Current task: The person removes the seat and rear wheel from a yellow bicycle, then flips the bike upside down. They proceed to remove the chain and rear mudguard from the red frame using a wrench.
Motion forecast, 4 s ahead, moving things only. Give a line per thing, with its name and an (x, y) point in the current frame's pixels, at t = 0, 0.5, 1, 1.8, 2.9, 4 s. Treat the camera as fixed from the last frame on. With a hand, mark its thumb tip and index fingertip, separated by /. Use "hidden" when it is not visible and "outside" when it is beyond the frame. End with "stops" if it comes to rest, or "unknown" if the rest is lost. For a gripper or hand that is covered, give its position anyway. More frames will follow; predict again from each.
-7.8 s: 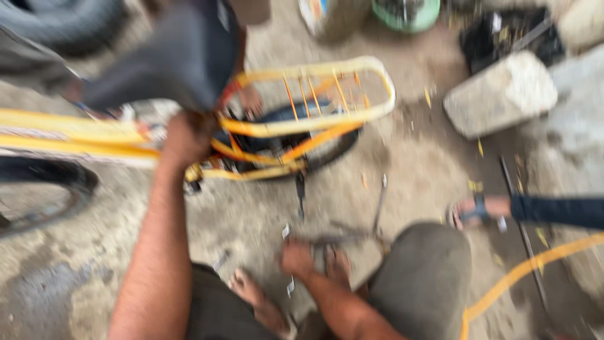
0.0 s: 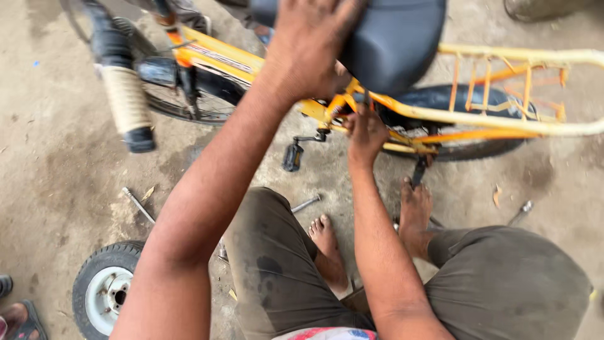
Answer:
yellow bicycle: (340, 99) (339, 94) (348, 93) (342, 96) (346, 96) (358, 92)
left hand: (342, 75)/outside (378, 77)/outside (364, 70)/outside (374, 77)/outside (380, 49)/outside (371, 76)/outside
right hand: (361, 106)/(352, 122) (318, 93)/(330, 81) (371, 85)/(366, 98) (342, 82)/(336, 90) (392, 93)/(382, 105) (369, 89)/(365, 99)

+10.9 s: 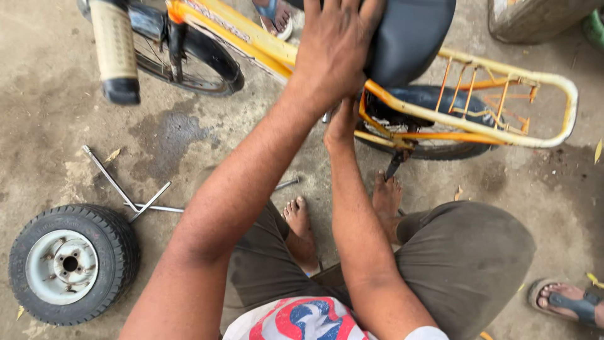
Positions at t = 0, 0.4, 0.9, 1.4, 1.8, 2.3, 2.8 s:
yellow bicycle: hidden (324, 83) (340, 86) (336, 84) (325, 81) (339, 82) (337, 86)
right hand: (348, 86)/(344, 75) (300, 78)/(298, 73) (370, 76)/(356, 82) (360, 85)/(350, 81) (313, 69)/(307, 74) (366, 75)/(361, 98) (364, 84)/(354, 97)

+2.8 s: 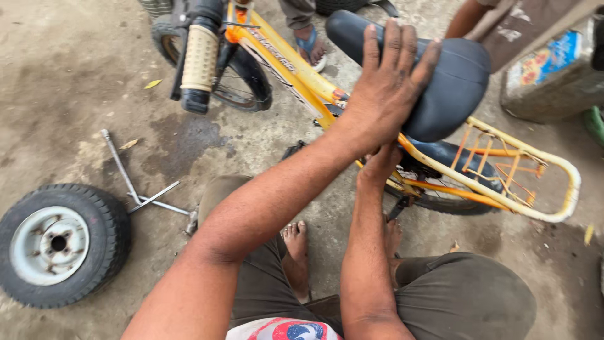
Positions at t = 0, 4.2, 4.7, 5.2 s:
yellow bicycle: (373, 127) hidden hidden (391, 122)
right hand: (390, 129)/(378, 138) (424, 129)/(410, 141) (428, 121)/(409, 133) (418, 116)/(405, 125)

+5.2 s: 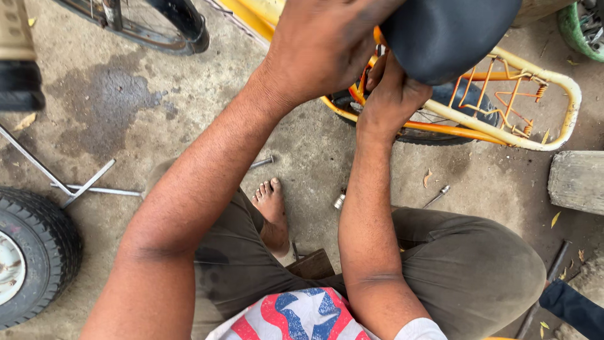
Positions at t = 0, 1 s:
yellow bicycle: (363, 57) (361, 72)
left hand: (354, 29)/outside (378, 73)/(382, 49)
right hand: (395, 41)/(378, 55) (348, 84)/(341, 77)

